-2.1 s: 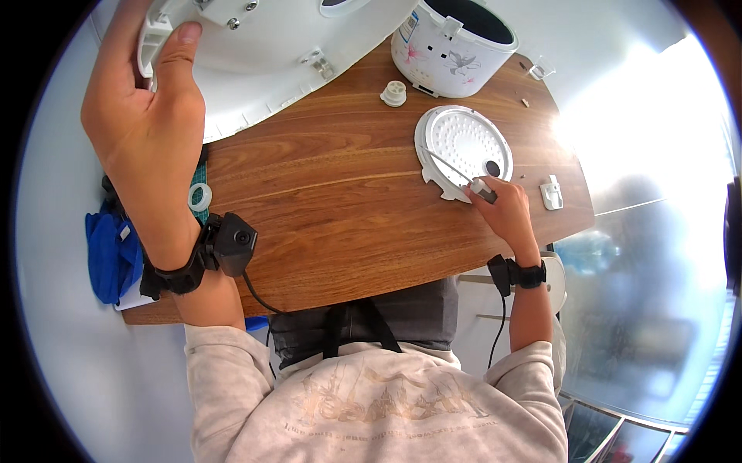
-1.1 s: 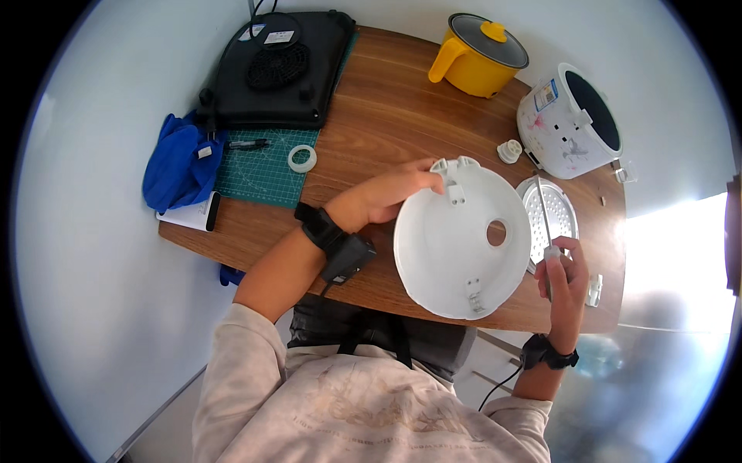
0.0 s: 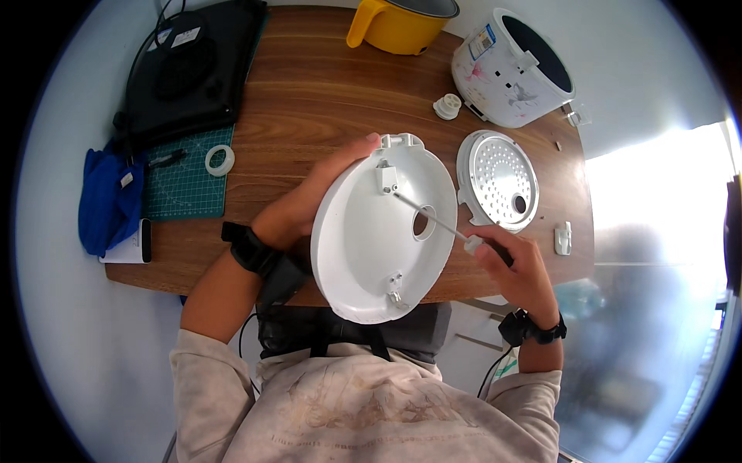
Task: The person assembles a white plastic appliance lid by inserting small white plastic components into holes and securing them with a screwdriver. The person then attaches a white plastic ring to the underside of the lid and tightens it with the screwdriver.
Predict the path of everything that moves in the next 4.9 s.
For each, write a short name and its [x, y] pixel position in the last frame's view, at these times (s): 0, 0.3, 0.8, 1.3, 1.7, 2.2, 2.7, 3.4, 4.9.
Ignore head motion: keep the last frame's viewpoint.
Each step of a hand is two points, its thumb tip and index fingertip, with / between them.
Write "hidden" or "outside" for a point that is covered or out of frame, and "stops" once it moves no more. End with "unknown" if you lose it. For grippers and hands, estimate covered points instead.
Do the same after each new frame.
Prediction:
gray-handled flathead screwdriver: [459, 235] [453, 230] [458, 254] [444, 264] [456, 251] [462, 237] [482, 220] [447, 240] [459, 230]
left hand: [373, 130]/[399, 160] [369, 124]/[396, 158] [363, 136]/[383, 166] [357, 135]/[381, 166] [361, 138]/[388, 168] [368, 139]/[396, 170] [372, 145]/[402, 168] [371, 138]/[402, 167] [375, 149]/[401, 176]
right hand: [473, 252]/[472, 234] [464, 252]/[469, 228] [456, 276]/[470, 262] [449, 289]/[459, 268] [458, 276]/[469, 256] [471, 261]/[472, 234] [480, 247]/[489, 225] [457, 268]/[453, 235] [500, 249]/[465, 221]

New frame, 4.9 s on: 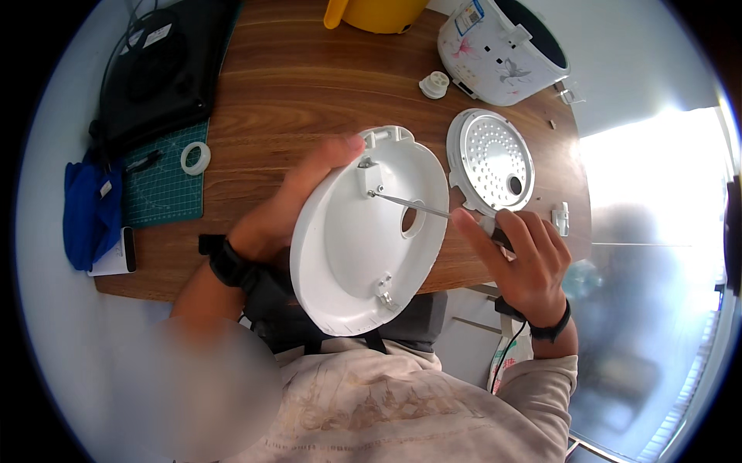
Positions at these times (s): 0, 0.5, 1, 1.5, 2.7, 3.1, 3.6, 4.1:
white plastic rice cooker lid: [370, 231] [373, 218] [398, 167] [414, 171] [341, 152] [326, 149] [334, 160] [401, 104]
gray-handled flathead screwdriver: [452, 216] [451, 226] [457, 235] [459, 257] [492, 199] [485, 200] [465, 200] [532, 169]
left hand: [354, 133]/[386, 160] [363, 148]/[386, 111] [400, 243]/[416, 92] [381, 271]/[429, 147] [255, 172]/[280, 60] [199, 158]/[263, 86] [207, 112]/[267, 89] [311, 107]/[305, 77]
right hand: [496, 235]/[458, 207] [488, 253]/[454, 220] [462, 266]/[456, 225] [466, 274]/[439, 241] [493, 222]/[499, 193] [487, 224]/[494, 192] [457, 227]/[460, 190] [496, 201]/[517, 162]

